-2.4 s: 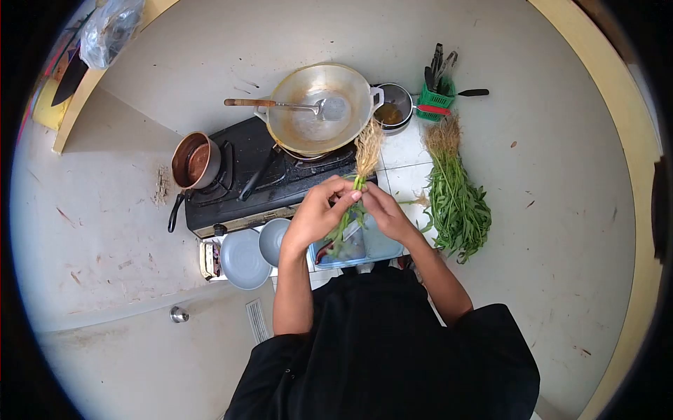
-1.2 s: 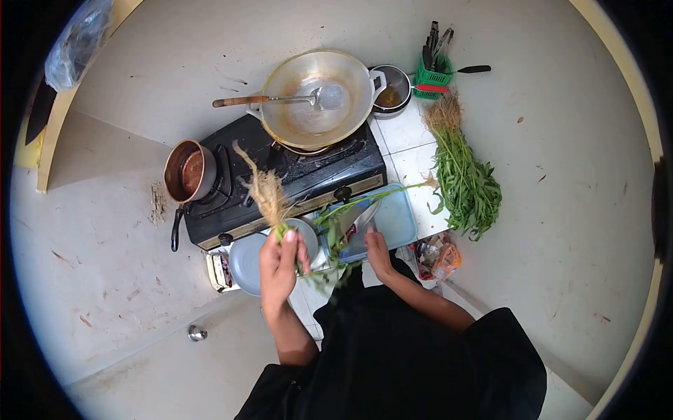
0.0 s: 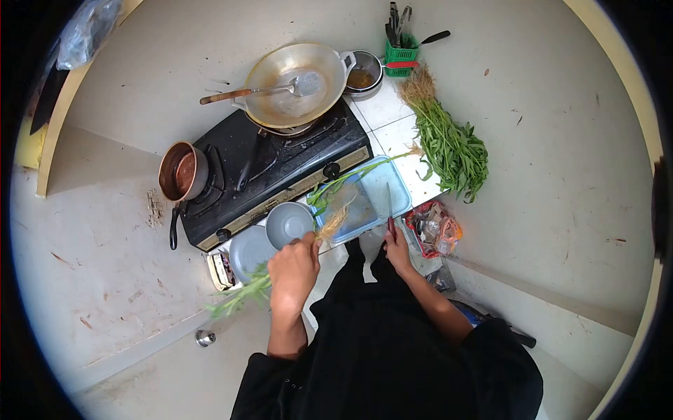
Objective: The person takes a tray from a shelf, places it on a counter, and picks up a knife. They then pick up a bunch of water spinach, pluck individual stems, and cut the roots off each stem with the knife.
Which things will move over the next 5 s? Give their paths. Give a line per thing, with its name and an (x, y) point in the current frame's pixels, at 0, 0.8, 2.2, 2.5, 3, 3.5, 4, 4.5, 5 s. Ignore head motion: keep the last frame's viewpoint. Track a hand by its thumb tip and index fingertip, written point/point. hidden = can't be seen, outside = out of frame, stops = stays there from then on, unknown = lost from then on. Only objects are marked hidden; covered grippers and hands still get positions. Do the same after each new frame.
red-handled kitchen knife: (390, 213) (417, 216) (373, 208) (373, 205) (371, 202) (375, 197) (373, 197) (370, 194) (368, 193)
small bunch of water spinach stems: (284, 262) (324, 268) (331, 236) stops
left hand: (318, 241)/(310, 242) (352, 218)/(344, 218) (356, 211)/(355, 206) stops
right hand: (386, 229)/(386, 226) (401, 224)/(401, 224) (383, 232)/(385, 229) (384, 232)/(386, 231) (383, 232)/(385, 230) (383, 231)/(385, 228) (381, 228)/(382, 225) (376, 223)/(378, 220) (375, 223)/(378, 220)

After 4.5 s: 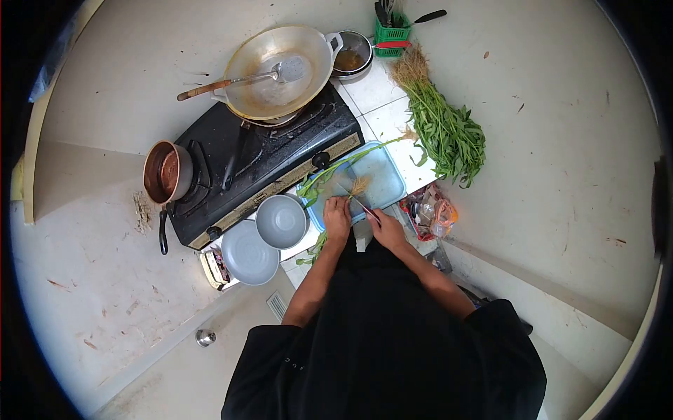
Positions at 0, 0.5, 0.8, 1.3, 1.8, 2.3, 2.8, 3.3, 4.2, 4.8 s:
red-handled kitchen knife: (363, 207) (360, 204) (361, 204) (368, 203) (369, 202) (376, 200) (391, 199) (404, 201) (392, 203) (381, 199)
small bunch of water spinach stems: (323, 238) (322, 238) (322, 238) (323, 238) (324, 248) (262, 214) (293, 180) (305, 188) stops
single water spinach stem: (348, 160) (348, 160) (348, 160) (348, 160) (348, 160) (348, 160) (348, 160) (361, 154) (352, 139) (292, 223)
right hand: (370, 214)/(372, 210) (369, 213)/(372, 210) (371, 214)/(373, 211) (379, 217)/(380, 213) (380, 217)/(380, 215) (385, 215)/(383, 214) (397, 215)/(396, 216) (408, 219)/(407, 222) (396, 217)/(396, 216) (388, 215)/(388, 215)

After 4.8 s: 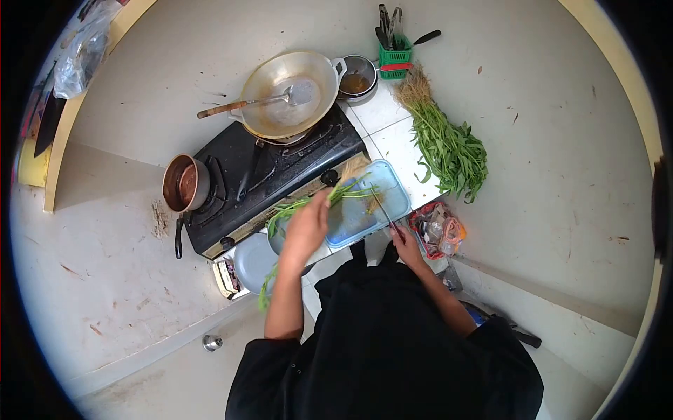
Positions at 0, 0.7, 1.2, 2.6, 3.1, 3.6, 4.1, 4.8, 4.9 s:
red-handled kitchen knife: (386, 214) (370, 230) (371, 231) (369, 227) (374, 228) (393, 218) (360, 205) (342, 208) (343, 212)
single water spinach stem: (300, 233) (332, 244) (334, 246) (332, 244) (284, 237) (314, 194) (308, 198) stops
left hand: (328, 207)/(331, 194) (344, 227)/(346, 218) (345, 228)/(347, 219) (345, 227)/(348, 217) (326, 218)/(330, 217) (364, 181)/(370, 172) (355, 223)/(360, 221) (332, 220)/(341, 229) (335, 221)/(342, 231)
right hand: (392, 230)/(393, 230) (379, 241)/(383, 239) (379, 241)/(383, 240) (378, 237)/(381, 233) (385, 242)/(388, 242) (398, 235)/(397, 237) (356, 218)/(356, 217) (368, 207)/(376, 197) (373, 207)/(380, 197)

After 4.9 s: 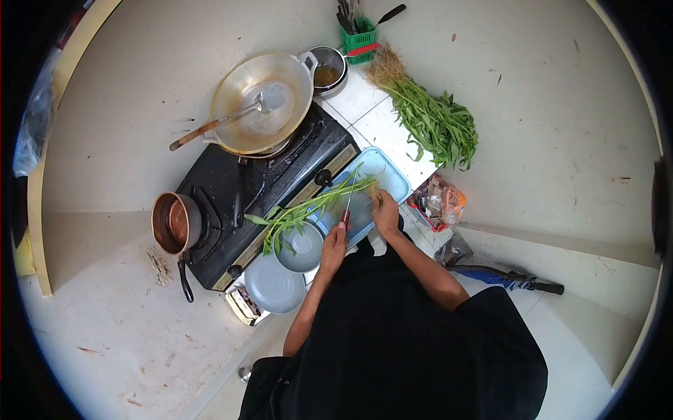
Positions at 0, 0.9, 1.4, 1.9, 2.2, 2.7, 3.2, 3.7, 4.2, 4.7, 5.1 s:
red-handled kitchen knife: (347, 210) (353, 203) (353, 203) (372, 171) (382, 168) (352, 195) (344, 222) (350, 211) (350, 202) (352, 208) (352, 208)
single water spinach stem: (306, 204) (306, 204) (306, 204) (306, 204) (306, 204) (306, 204) (302, 207) (304, 186) (360, 125) (379, 133) (416, 136)
clump of cut spinach roots: (373, 190) (388, 153) (361, 135) stops
left hand: (341, 222)/(350, 229) (350, 210)/(356, 219) (351, 210)/(356, 219) (375, 198)/(370, 190) (376, 198)/(370, 188) (365, 211)/(359, 208) (347, 243)/(343, 237) (346, 232)/(342, 223) (342, 222)/(338, 217) (396, 178)/(388, 163) (431, 178)/(432, 162)
right hand: (374, 197)/(379, 186) (392, 159)/(395, 151) (363, 139)/(364, 128) (371, 200)/(372, 203) (383, 187)/(385, 187) (366, 221)/(362, 214) (347, 189)/(341, 185) (352, 173)/(348, 168) (402, 168)/(400, 158) (418, 175)/(419, 167) (437, 194)/(439, 185)

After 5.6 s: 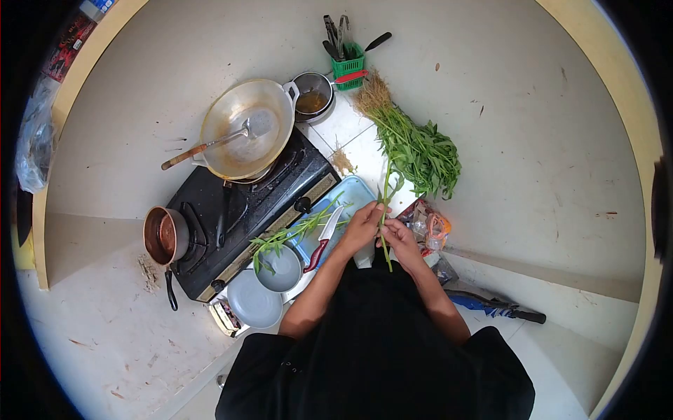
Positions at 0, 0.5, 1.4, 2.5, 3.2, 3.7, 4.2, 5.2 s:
single water spinach stem: (385, 199) (388, 202) (385, 208) (373, 206) (373, 204) (381, 194) (384, 192) (365, 201)
left hand: (383, 205)/(389, 203) (377, 222)/(375, 222) (356, 200)/(353, 200) (379, 215)/(379, 215) (378, 226)/(376, 225) (357, 197)/(353, 198) (372, 202)/(369, 184) (375, 215)/(374, 209)
right hand: (383, 225)/(376, 224) (384, 219)/(383, 217) (382, 233)/(385, 229) (377, 230)/(378, 224) (383, 225)/(381, 221) (391, 222)/(389, 217) (400, 215)/(399, 207) (389, 223)/(387, 215)

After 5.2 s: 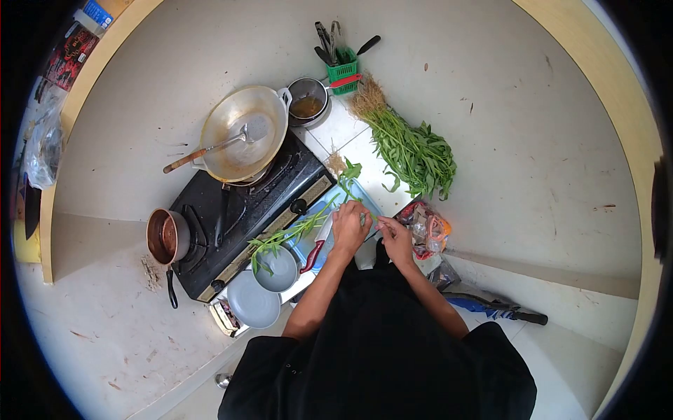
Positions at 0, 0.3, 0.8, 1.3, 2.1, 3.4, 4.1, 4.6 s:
single water spinach stem: (357, 202) (374, 200) (377, 195) (374, 200) (379, 205) (377, 207) (380, 202) (386, 197)
left hand: (367, 216)/(366, 210) (342, 199)/(341, 199) (372, 207)/(369, 194) (369, 203)/(369, 199) (339, 186)/(339, 186) (346, 190)/(346, 188) (370, 191)/(374, 186) (368, 188)/(366, 185)
right hand: (382, 223)/(379, 216) (395, 223)/(393, 217) (398, 217)/(393, 214) (392, 219)/(387, 215) (393, 228)/(384, 226) (391, 225)/(380, 223) (391, 225)/(381, 225) (395, 202)/(388, 204)

